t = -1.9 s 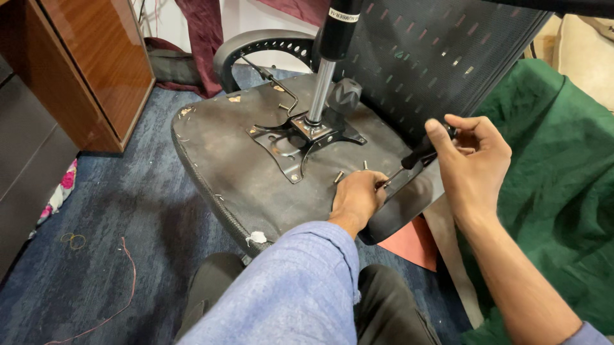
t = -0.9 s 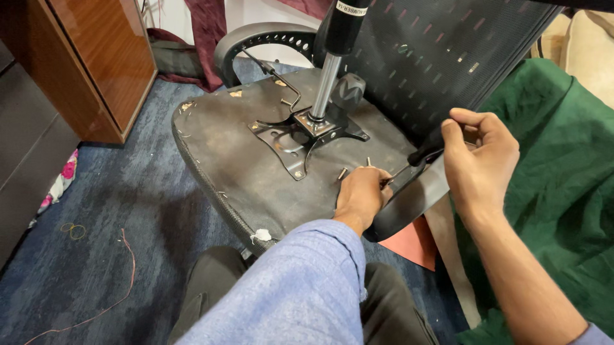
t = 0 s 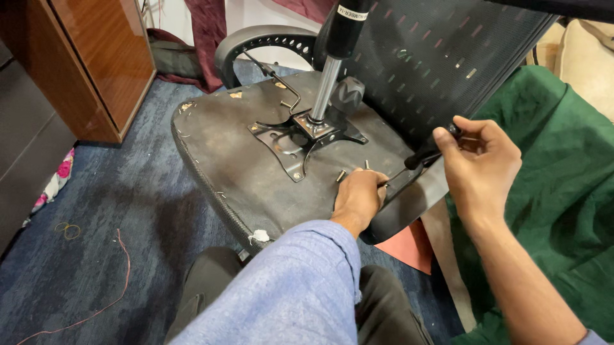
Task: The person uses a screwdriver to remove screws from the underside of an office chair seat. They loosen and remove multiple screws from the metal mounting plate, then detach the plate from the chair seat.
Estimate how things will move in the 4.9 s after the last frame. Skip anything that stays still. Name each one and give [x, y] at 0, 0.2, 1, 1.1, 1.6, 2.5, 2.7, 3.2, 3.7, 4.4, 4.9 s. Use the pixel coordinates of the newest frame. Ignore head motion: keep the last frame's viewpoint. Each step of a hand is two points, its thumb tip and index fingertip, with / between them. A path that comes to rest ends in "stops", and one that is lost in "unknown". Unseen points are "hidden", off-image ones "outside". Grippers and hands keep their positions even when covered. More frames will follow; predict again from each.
right hand: [439, 130]/[452, 122] [444, 126]/[457, 125] [460, 124]/[463, 130] [458, 127]/[458, 126] [445, 124]/[448, 118] [450, 122]/[457, 122] [444, 126]/[451, 123] [464, 115]/[462, 131] [450, 123]/[456, 119] [438, 128]/[447, 129] [444, 123]/[448, 122]

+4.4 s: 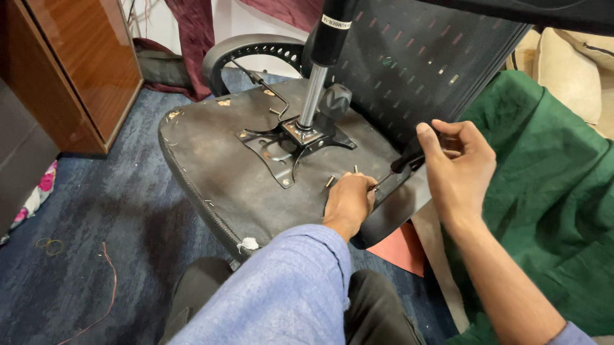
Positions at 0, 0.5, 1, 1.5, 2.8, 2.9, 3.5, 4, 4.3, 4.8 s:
right hand: [424, 131]/[433, 132] [430, 126]/[433, 124] [428, 130]/[429, 124] [427, 126]/[432, 123] [434, 130]/[438, 129] [430, 131]/[440, 130] [435, 129]/[438, 127] [435, 138]/[445, 133] [439, 134]/[445, 125] [440, 130]/[447, 130]

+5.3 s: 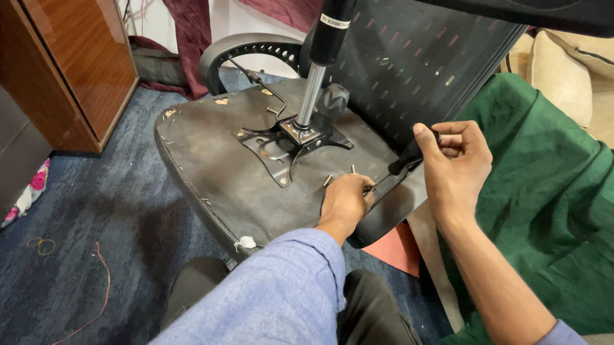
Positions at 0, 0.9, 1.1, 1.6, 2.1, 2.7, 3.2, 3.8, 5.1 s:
black-handled screwdriver: [403, 161] [403, 162] [402, 162] [407, 163] [407, 161] [408, 161] [411, 156] [432, 143] [412, 169]
black mesh-back office chair: [316, 147] [316, 147] [316, 147] [316, 147] [311, 147] [315, 150] [318, 146] [317, 137] [315, 130]
left hand: [369, 197]/[372, 188] [367, 196]/[373, 187] [366, 197]/[374, 188] [366, 204]/[376, 186] [311, 201]/[319, 201] [325, 214]/[330, 215] [356, 217]/[350, 214] [376, 212]/[373, 212] [308, 196]/[267, 177]
right hand: [423, 130]/[435, 135] [429, 128]/[436, 137] [431, 128]/[434, 132] [429, 126]/[434, 124] [421, 129]/[442, 132] [417, 134]/[438, 129] [419, 131]/[446, 135] [471, 114]/[479, 116] [427, 137]/[425, 135]

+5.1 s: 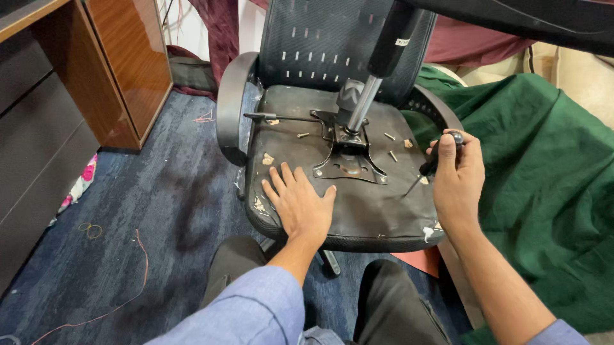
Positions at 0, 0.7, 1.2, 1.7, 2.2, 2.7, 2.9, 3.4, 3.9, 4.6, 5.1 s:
black-handled screwdriver: [431, 165] [418, 158] [378, 184] [412, 210] [416, 233] [417, 238] [415, 234] [423, 236] [419, 230] [402, 226] [387, 223]
left hand: [332, 189]/[295, 170] [299, 194]/[279, 209] [315, 217]/[310, 224] [269, 216]/[267, 224] [261, 199]/[245, 205] [315, 188]/[312, 190] [312, 188]/[309, 191] [315, 189]/[313, 189] [315, 187]/[311, 188] [322, 192]/[313, 183] [338, 202]/[318, 181]
right hand: [446, 136]/[443, 135] [408, 150]/[413, 141] [362, 191]/[362, 177] [381, 166]/[380, 186] [386, 200]/[387, 206] [379, 203]/[388, 210] [375, 204]/[387, 211] [379, 205]/[387, 210] [398, 191]/[401, 177] [387, 180]/[389, 172] [359, 201]/[368, 187]

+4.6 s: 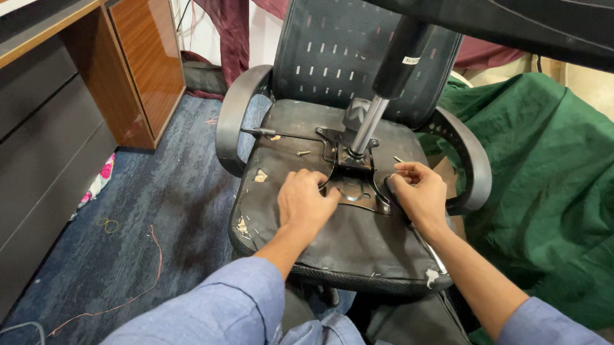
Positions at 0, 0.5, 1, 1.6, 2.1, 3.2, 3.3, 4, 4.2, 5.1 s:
black-handled screwdriver: [413, 222] [397, 219] [408, 207] [421, 215] [420, 211] [427, 225] stops
chair base with gas cylinder and metal mounting plate: [367, 128] [367, 128] [372, 128] [380, 130] [380, 120] [387, 160] [380, 158] [385, 137] [381, 133] [362, 114]
left hand: [333, 189]/[323, 181] [349, 200]/[329, 178] [362, 160]/[349, 128] [422, 68]/[404, 53] [420, 44]/[408, 30] [438, 83]/[467, 70] [447, 83]/[473, 76] [405, 233]/[357, 171] [375, 232]/[348, 166] [330, 202]/[314, 158]
right hand: [397, 177]/[399, 169] [369, 198]/[378, 184] [401, 196]/[407, 184] [412, 204]/[419, 192] [413, 204]/[421, 192] [371, 112]/[376, 113] [377, 104]/[384, 111] [409, 64]/[409, 82] [395, 73]/[396, 85] [389, 114]/[392, 105]

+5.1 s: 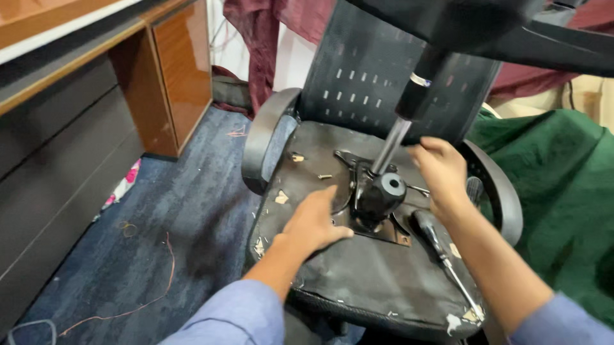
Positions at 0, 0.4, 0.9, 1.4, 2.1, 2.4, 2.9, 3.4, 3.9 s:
left hand: [351, 233]/[338, 187] [335, 227]/[335, 209] [335, 214]/[337, 209] [334, 219]/[335, 214] [334, 220]/[336, 213] [335, 214]/[335, 211] [335, 217]/[336, 216] [334, 218]/[335, 216] [331, 200]/[326, 198]
right hand: [417, 150]/[419, 140] [401, 233]/[407, 229] [407, 236]/[410, 236] [409, 239]/[407, 233] [406, 238]/[411, 236] [421, 240]/[420, 236] [415, 246]/[417, 245] [414, 246]/[418, 240] [428, 241]/[431, 233]

